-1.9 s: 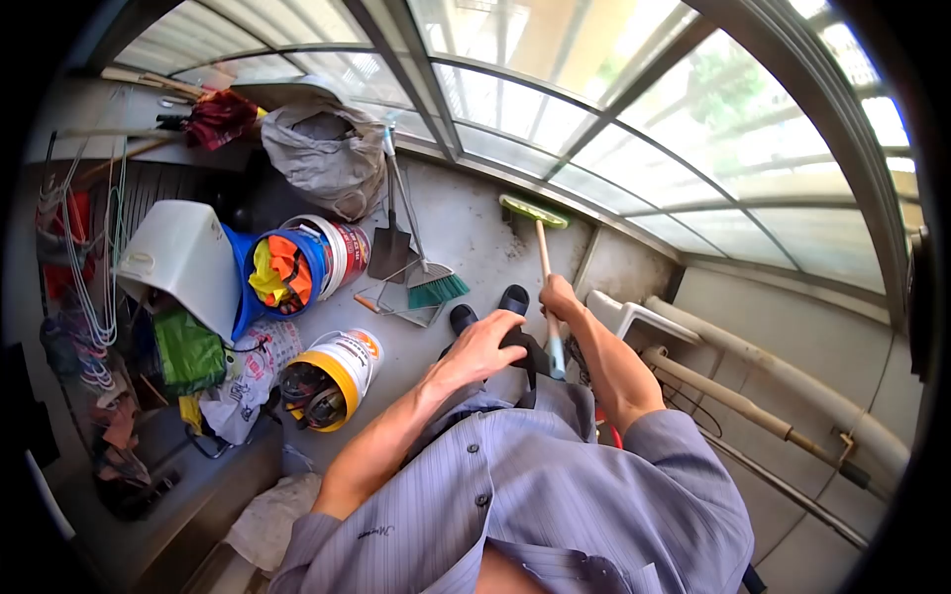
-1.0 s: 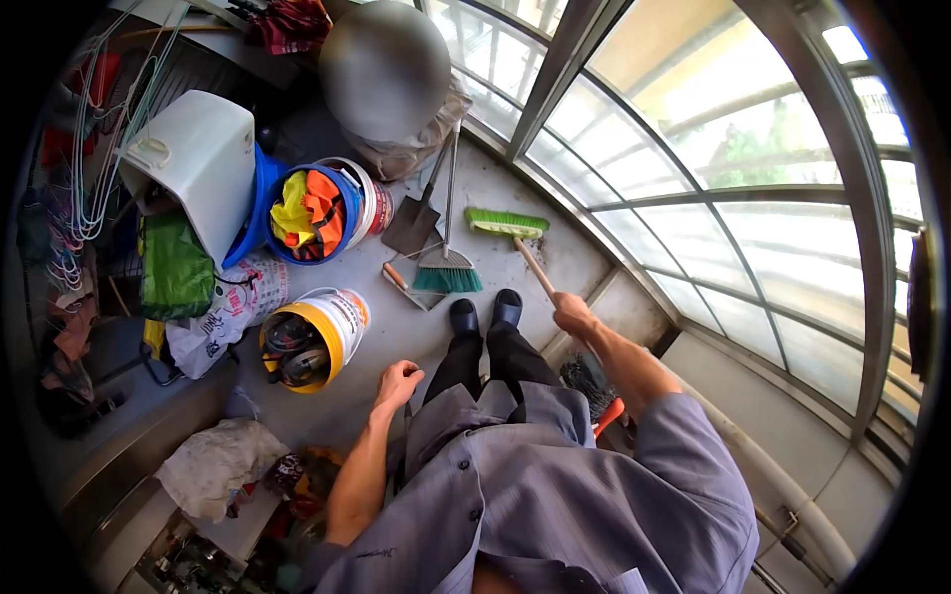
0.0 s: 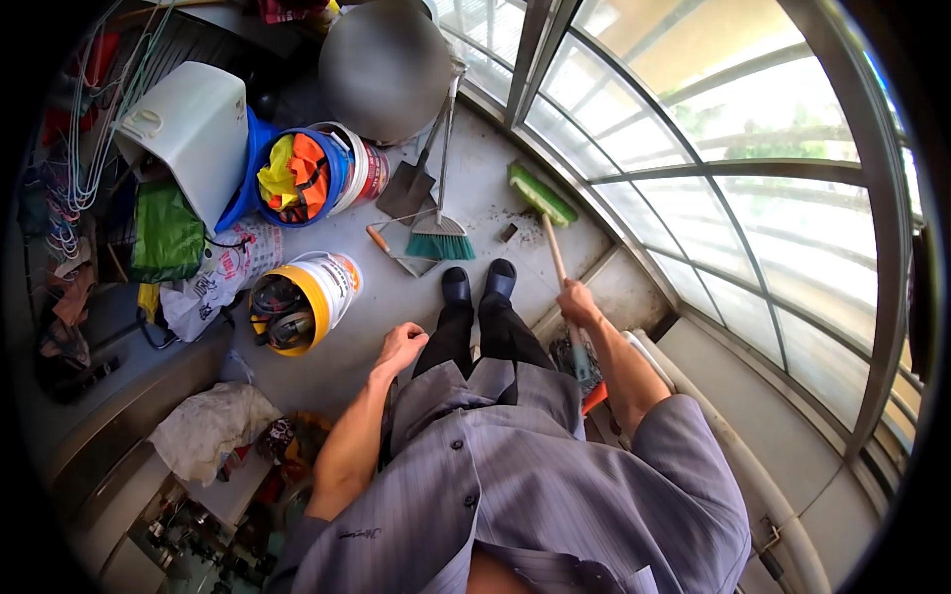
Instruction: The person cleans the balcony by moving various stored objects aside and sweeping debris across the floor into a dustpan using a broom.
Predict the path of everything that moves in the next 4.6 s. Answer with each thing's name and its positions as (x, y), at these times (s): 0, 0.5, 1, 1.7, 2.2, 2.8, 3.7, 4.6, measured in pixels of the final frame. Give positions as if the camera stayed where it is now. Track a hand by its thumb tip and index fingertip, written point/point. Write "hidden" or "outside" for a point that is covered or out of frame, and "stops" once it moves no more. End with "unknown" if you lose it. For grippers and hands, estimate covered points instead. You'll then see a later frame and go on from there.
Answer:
green broom with wooden handle: (547, 215) (541, 191) (541, 206) (499, 236) (446, 249) (474, 190) (498, 177) (490, 187)
teal broom with metal handle: (440, 223) (440, 223) (440, 223) (440, 223) (425, 241) (410, 260) (428, 244) (423, 253)
metal dustpan with orange grip: (404, 247) (404, 247) (404, 247) (407, 250) (387, 264) (367, 263) (389, 263) (389, 263)
left hand: (424, 337)/(420, 333) (429, 340)/(425, 336) (409, 308)/(404, 306) (381, 234)/(384, 238) (354, 265)/(353, 274) (336, 285)/(324, 280) (444, 170)/(431, 163) (420, 186)/(412, 181)
right hand: (564, 295)/(561, 291) (576, 279)/(576, 262) (583, 295)/(585, 280) (517, 328)/(517, 325) (492, 340)/(496, 323) (509, 284)/(514, 269) (561, 240)/(561, 249) (564, 247)/(570, 249)

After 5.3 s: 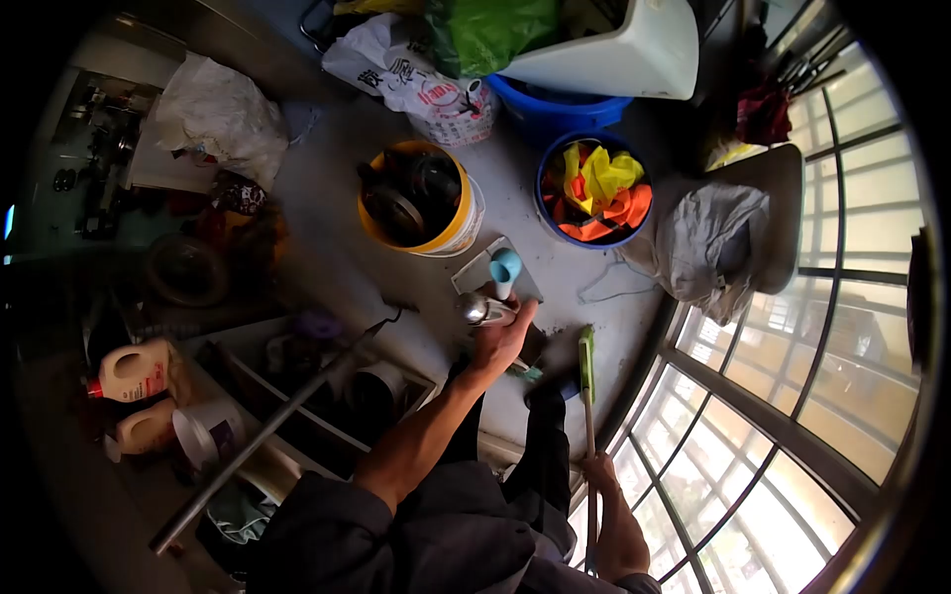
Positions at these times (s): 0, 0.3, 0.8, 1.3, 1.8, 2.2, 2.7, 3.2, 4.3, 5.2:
green broom with wooden handle: (587, 386) (588, 384) (588, 380) (586, 382) (584, 382) (586, 383) (584, 386) (605, 380) (562, 391) (590, 370)
teal broom with metal handle: (508, 319) (497, 395) (384, 418) outside outside (513, 75) (531, 82) (534, 69) hidden (551, 59)
dark shovel with metal handle: (502, 327) (486, 343) (409, 270) outside outside (456, 90) (468, 98) (465, 92) hidden (467, 93)
light teal wire hanger: (614, 282) (614, 282) (614, 282) (614, 282) (614, 282) (614, 282) (614, 282) (614, 282) (614, 287) (605, 405)
left hand: (533, 307)/(515, 303) (470, 332)/(443, 326) (165, 292)/(157, 283) unknown
right hand: (584, 462)/(587, 460) (584, 476)/(590, 474) (587, 485)/(596, 475) (576, 475)/(587, 469) (563, 468)/(575, 457) (555, 477)/(573, 463) (556, 482)/(572, 472) (576, 498)/(591, 486) (584, 469)/(591, 470) (641, 431)/(643, 433)

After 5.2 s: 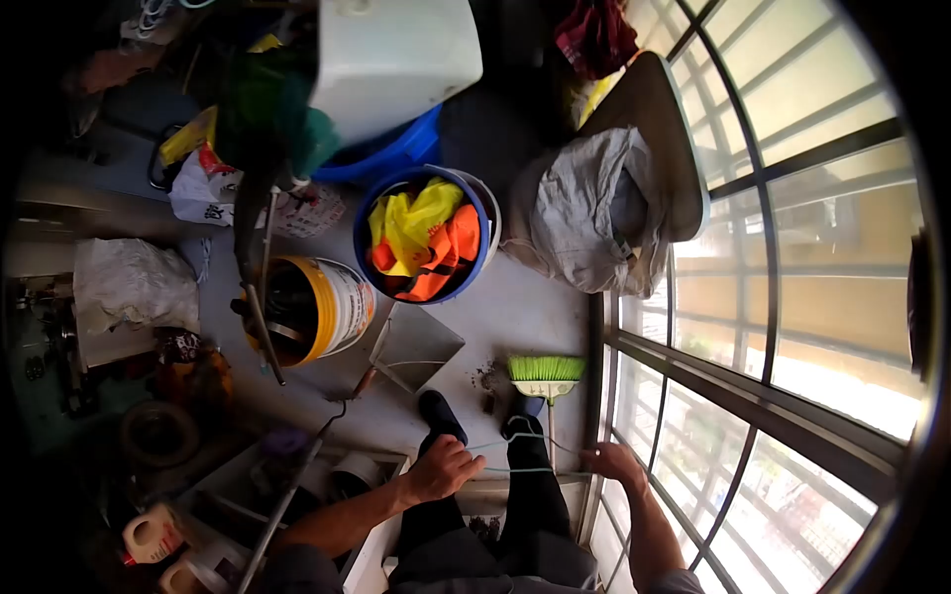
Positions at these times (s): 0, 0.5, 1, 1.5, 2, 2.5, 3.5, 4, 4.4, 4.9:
green broom with wooden handle: (547, 383) (441, 518) (558, 362) stops
light teal wire hanger: (523, 453) (429, 436) hidden hidden outside stops
stacked blue and red-white buckets holding neon vests: (425, 235) (425, 235) (425, 235) (425, 235) (425, 235) (425, 235) (422, 248) (363, 262) (357, 270) (353, 262)
large grey woven sack: (587, 211) (587, 211) (587, 211) (587, 211) (587, 211) (587, 211) (587, 211) (587, 211) (587, 211) (528, 247)
left hand: (469, 468)/(481, 462) (344, 463)/(349, 454) (237, 468)/(217, 450) (253, 376)/(228, 353) (312, 363)/(294, 342) (385, 370)/(373, 359) (379, 278)/(380, 288) (328, 290)/(328, 292) (314, 290)/(316, 295) (310, 285)/(315, 287)
right hand: (584, 458)/(591, 455) (501, 554)/(487, 512) unknown

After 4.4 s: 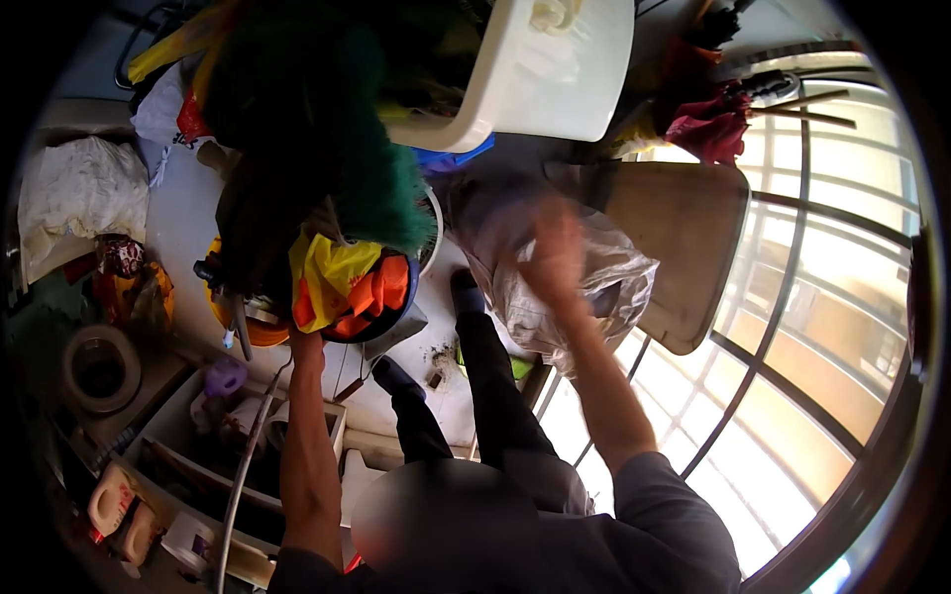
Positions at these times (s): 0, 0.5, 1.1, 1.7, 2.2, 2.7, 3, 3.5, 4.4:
teal broom with metal handle: (369, 186) (369, 186) (369, 186) (313, 182) (320, 181) (328, 182) (349, 215) (271, 248) (315, 176)
dark shovel with metal handle: (264, 223) (264, 223) (264, 223) (254, 284) (268, 287) (264, 294) (245, 318) (228, 343) (297, 266)
large grey woven sack: (562, 275) (540, 290) (563, 341) (585, 394) (664, 398) (566, 318) (559, 316) (557, 307) (565, 306)
left hand: (310, 297)/(306, 290) (307, 293)/(307, 285) (328, 341)/(312, 334) (300, 310)/(264, 308) (289, 315)/(263, 303) (267, 327)/(265, 322) (236, 358)/(234, 353) (210, 394)/(197, 375) (263, 293)/(235, 271)
right hand: (502, 252)/(532, 203) (607, 311)/(612, 295) (641, 394)/(636, 379) (736, 436)/(728, 413) (768, 405)/(768, 379) (647, 348)/(646, 329) (635, 338)/(632, 321) (619, 326)/(620, 308) (630, 339)/(637, 323)

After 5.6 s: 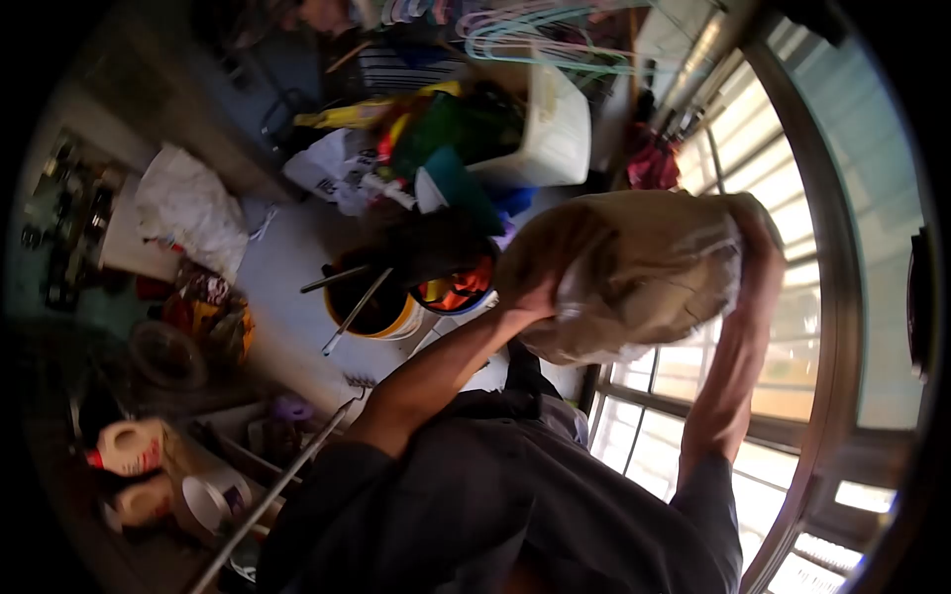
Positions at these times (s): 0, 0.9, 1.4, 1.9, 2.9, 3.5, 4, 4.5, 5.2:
large grey woven sack: (624, 275) (295, 198) (196, 188) (270, 228) stops
flat grey-white pad: hidden hidden (581, 242) (581, 242) (581, 242) (581, 242) (581, 242) (566, 285) (567, 311)
small black ring: hidden hidden hidden hidden hidden hidden hidden (495, 313) (516, 310)

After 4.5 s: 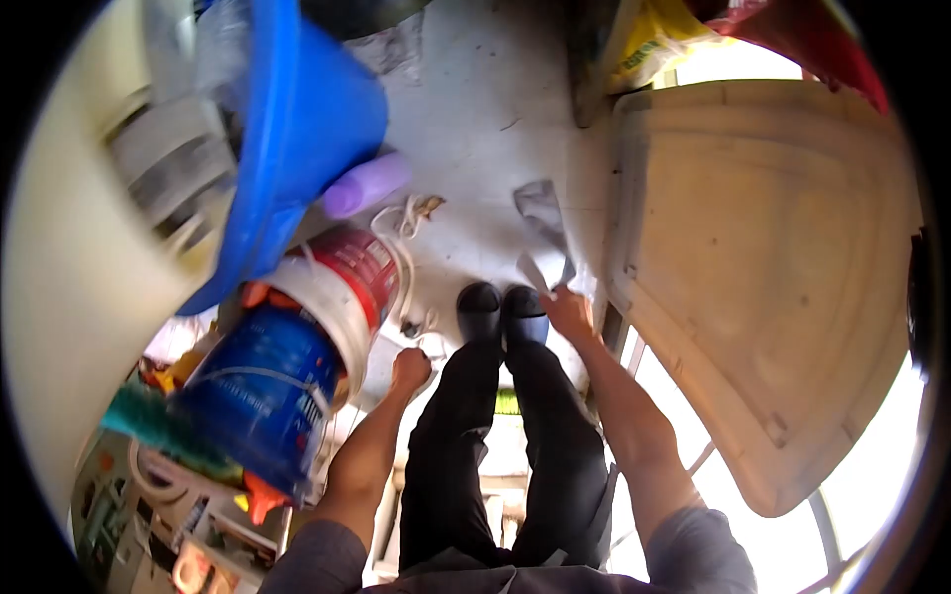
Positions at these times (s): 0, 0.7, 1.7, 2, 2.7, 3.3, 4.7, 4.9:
flat grey-white pad: (541, 238) (546, 296) (512, 319) (516, 309) (466, 412) (489, 408) (513, 392) (499, 405)
small black ring: (412, 328) (446, 315) (504, 339) (499, 364) hidden hidden hidden hidden
white rope: (404, 260) (404, 260) (404, 260) (404, 260) hidden hidden (431, 274) (437, 356)
left hand: (424, 362)/(421, 360) (448, 313)/(447, 311) (485, 359)/(495, 355) (505, 396)/(512, 389) (466, 456)/(478, 457) (232, 554)/(241, 554) (435, 291)/(435, 281) (440, 377)/(438, 376)
right hand: (542, 296)/(553, 294) (564, 321)/(569, 329) (534, 360)/(515, 359) (528, 359)/(510, 350) (472, 473)/(475, 466) (498, 448)/(502, 449) (520, 426)/(536, 421) (509, 433)/(522, 430)

